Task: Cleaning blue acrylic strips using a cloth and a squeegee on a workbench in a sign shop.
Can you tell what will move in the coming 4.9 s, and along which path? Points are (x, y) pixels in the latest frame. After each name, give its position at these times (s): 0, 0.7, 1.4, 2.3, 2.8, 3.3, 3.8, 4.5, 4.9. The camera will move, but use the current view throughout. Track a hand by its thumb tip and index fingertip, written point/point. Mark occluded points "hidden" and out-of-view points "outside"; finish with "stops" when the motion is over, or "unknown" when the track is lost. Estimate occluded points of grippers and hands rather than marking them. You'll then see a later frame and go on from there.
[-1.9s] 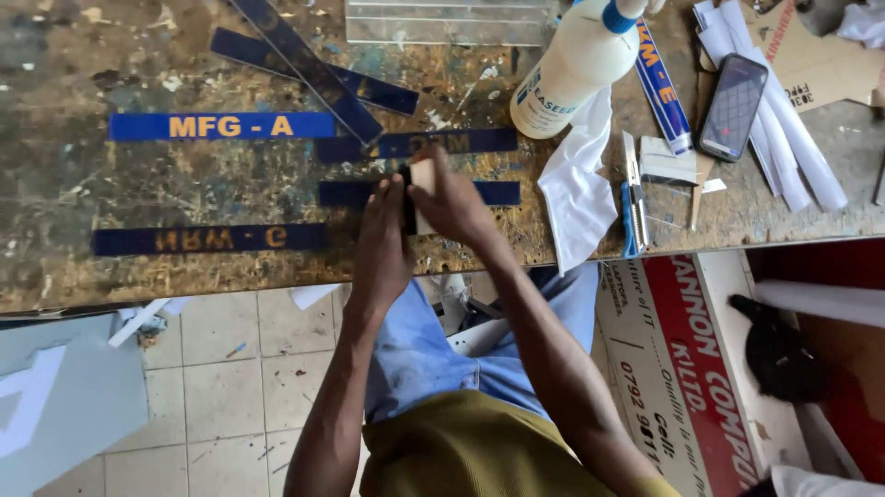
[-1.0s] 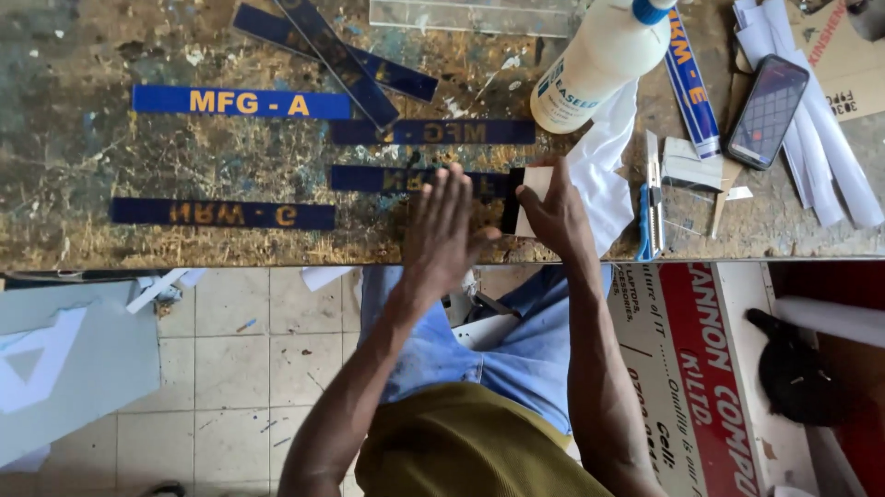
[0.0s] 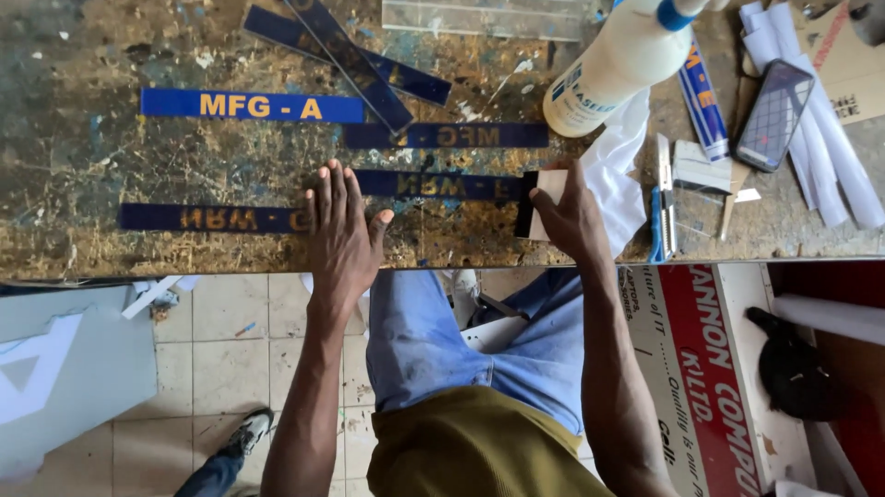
white squeegee with black felt edge: (543, 204) (436, 187) (360, 179) (492, 193) (524, 204) (410, 189) (374, 182) stops
dark blue acrylic strip lettered NRW - F: (440, 185) (445, 185) (447, 189) (443, 186) (465, 191) (469, 193) (467, 186) stops
left hand: (392, 213)/(350, 170) (354, 198)/(347, 169) (334, 197)/(347, 172) (339, 188)/(343, 183) (359, 193)/(362, 189) (348, 197)/(360, 191) (356, 192)/(356, 195) (354, 194)/(351, 192) (354, 193)/(349, 185)
right hand: (529, 194)/(543, 170) (428, 178)/(433, 154) (355, 177)/(355, 153) (471, 177)/(493, 149) (510, 188)/(528, 169) (400, 178)/(407, 155) (374, 172)/(373, 152) (370, 171)/(372, 152) (358, 173)/(372, 153)

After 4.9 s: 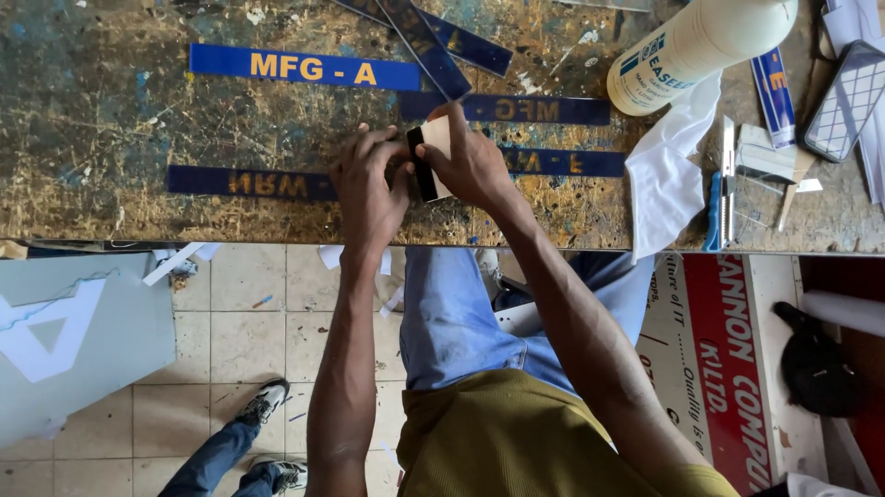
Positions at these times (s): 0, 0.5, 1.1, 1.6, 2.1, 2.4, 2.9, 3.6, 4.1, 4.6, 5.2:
white squeegee with black felt edge: (431, 159) (463, 161) (592, 231) (616, 180) (616, 179) (617, 179) (575, 172) (430, 162) (560, 174) (423, 157) (576, 182)
left hand: (411, 164)/(408, 155) (442, 196)/(438, 200) (490, 198)/(491, 177) (594, 226)/(572, 164) (513, 213)/(473, 154) (482, 208)/(436, 152) (445, 204)/(418, 155) (429, 208)/(412, 159) (417, 206)/(405, 162) (413, 204)/(406, 164) (445, 189)/(432, 143)
right hand: (417, 143)/(432, 122) (461, 130)/(446, 120) (588, 220)/(593, 187) (606, 160)/(624, 142) (608, 161)/(625, 145) (609, 158)/(627, 142) (565, 155)/(582, 137) (422, 150)/(428, 124) (548, 165)/(570, 135) (420, 159)/(427, 129) (556, 175)/(584, 146)

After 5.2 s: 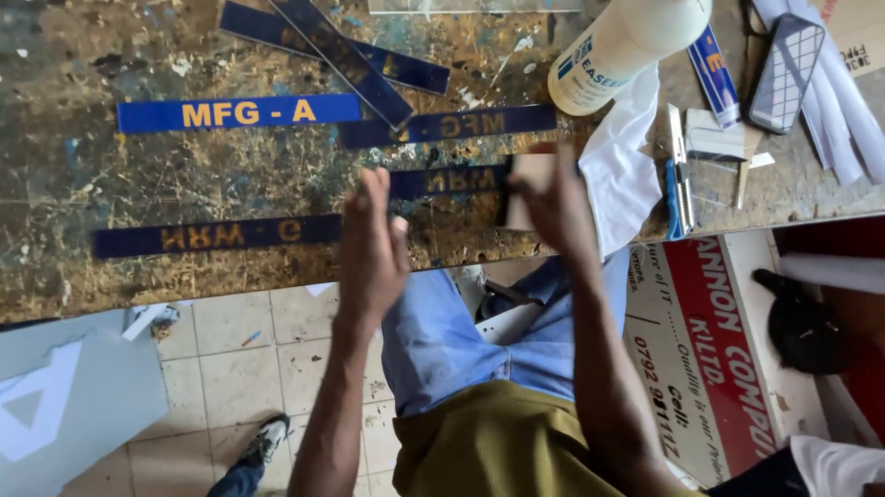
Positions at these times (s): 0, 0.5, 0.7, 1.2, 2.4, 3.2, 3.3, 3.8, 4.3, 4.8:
white squeegee with black felt edge: (527, 191) (452, 177) (386, 179) (392, 176) (524, 176) (590, 176) (581, 177) (617, 186) (585, 181) (603, 180)
left hand: (396, 215)/(376, 172) (363, 217)/(353, 170) (361, 219)/(352, 171) (352, 225)/(348, 176) (418, 114)/(418, 84) (422, 115)/(423, 89) (420, 114)/(424, 89) (422, 115)/(425, 88) (423, 118)/(426, 90) (410, 124)/(416, 93)
right hand: (506, 186)/(530, 154) (435, 168)/(449, 142) (381, 170)/(381, 145) (383, 162)/(387, 137) (510, 172)/(524, 143) (571, 165)/(582, 136) (564, 165)/(578, 140) (608, 172)/(615, 154) (579, 165)/(583, 152) (592, 165)/(610, 145)

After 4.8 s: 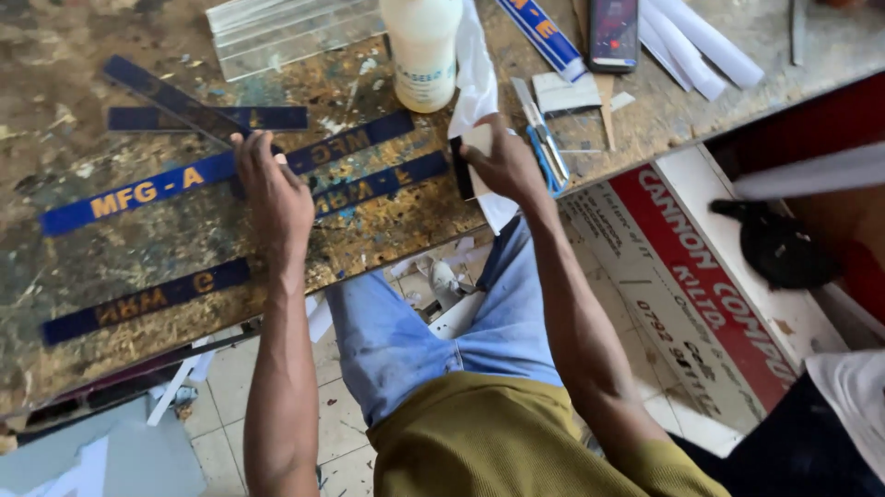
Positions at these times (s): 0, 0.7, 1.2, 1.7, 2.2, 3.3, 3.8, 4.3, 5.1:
white squeegee with black felt edge: (473, 160) (467, 156) (473, 163) (473, 163) (473, 163) (473, 163) (473, 156) (354, 207) (436, 169)
dark blue acrylic strip lettered NRW - F: (362, 188) (353, 194) (348, 193) (257, 235) (163, 271) stops
dark blue acrylic strip lettered MFG - D: (326, 150) (326, 150) (326, 150) (326, 150) (324, 154) (375, 207) (372, 208) (366, 210) (361, 213)
left hand: (280, 161)/(272, 134) (356, 180)/(354, 160) (401, 222)/(381, 184) (289, 265)/(262, 240) (301, 224)/(282, 199) (298, 267)/(260, 245) (387, 252)/(353, 214) (387, 258)/(334, 218) (393, 266)/(335, 219)
right hand: (458, 150)/(472, 128) (447, 182)/(445, 155) (439, 193)/(444, 162) (340, 242)/(328, 212) (395, 160)/(383, 135) (492, 175)/(477, 151) (472, 175)/(486, 128) (352, 227)/(358, 163) (401, 184)/(423, 133)

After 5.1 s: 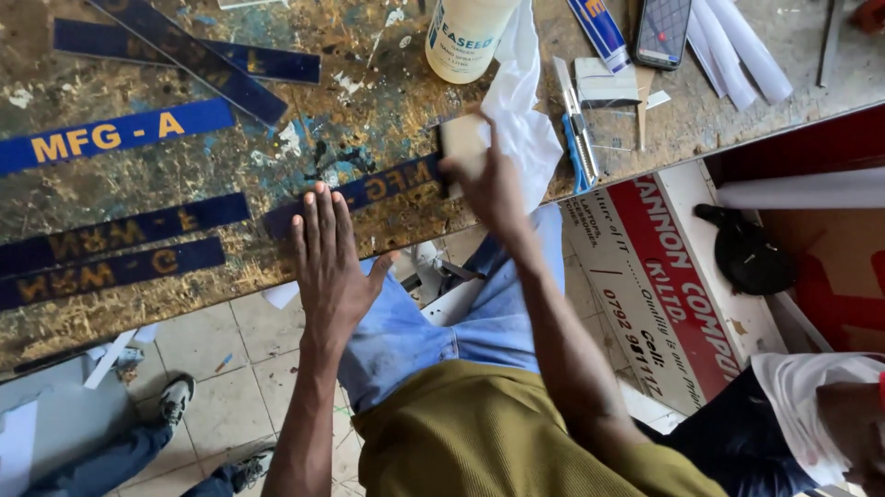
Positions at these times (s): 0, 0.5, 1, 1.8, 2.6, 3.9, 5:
white squeegee with black felt edge: (459, 152) (467, 155) (526, 174) (472, 228) (467, 162) (481, 170) (433, 157)
left hand: (399, 253)/(338, 195) (404, 254)/(341, 196) (409, 253)/(344, 189) (381, 189)/(380, 185) (389, 178)/(368, 171) (396, 181)/(372, 178) (386, 177)/(372, 175)
right hand: (418, 164)/(448, 108) (449, 167)/(477, 112) (514, 168)/(545, 127) (463, 216)/(475, 186) (452, 158)/(469, 127) (463, 167)/(473, 141) (421, 163)/(446, 132)

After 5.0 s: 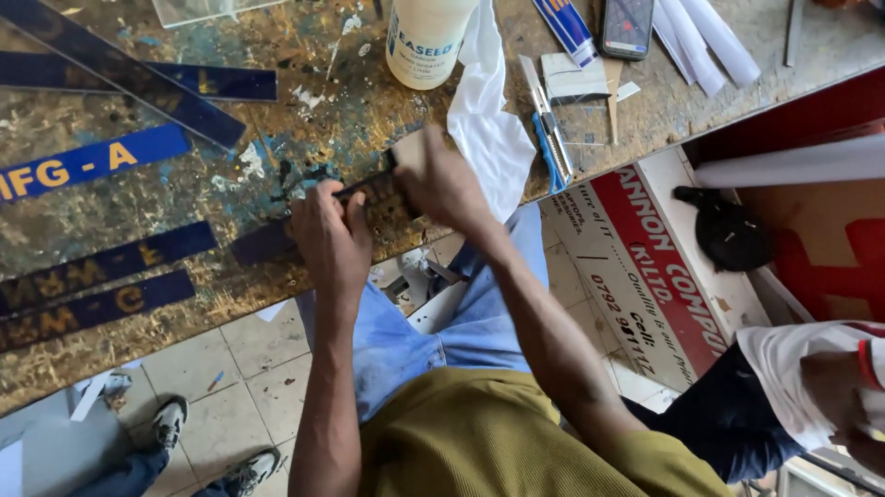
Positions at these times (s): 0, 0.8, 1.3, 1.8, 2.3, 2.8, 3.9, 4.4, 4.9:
white squeegee with black felt edge: (408, 168) (468, 149) (468, 199) (462, 248) (474, 182) (478, 178) (471, 176) (451, 178) (487, 158)
dark blue acrylic strip lettered MFG - D: (339, 208) (352, 206) (355, 227) (356, 224) (366, 218) (361, 216) (357, 218) (348, 229) (373, 200)
left hand: (359, 194)/(345, 192) (363, 201)/(348, 199) (450, 223)/(458, 205) (345, 195)/(338, 181) (290, 252)/(270, 235) (267, 262)/(257, 250) (260, 279)/(249, 270) (260, 286)/(255, 274) (275, 256)/(276, 242)
right hand: (395, 176)/(419, 142) (450, 139)/(478, 105) (440, 166)/(468, 127) (445, 238)/(440, 215) (461, 187)/(478, 151) (470, 164)/(490, 163) (460, 166)/(469, 134) (436, 162)/(444, 139) (472, 139)/(483, 117)

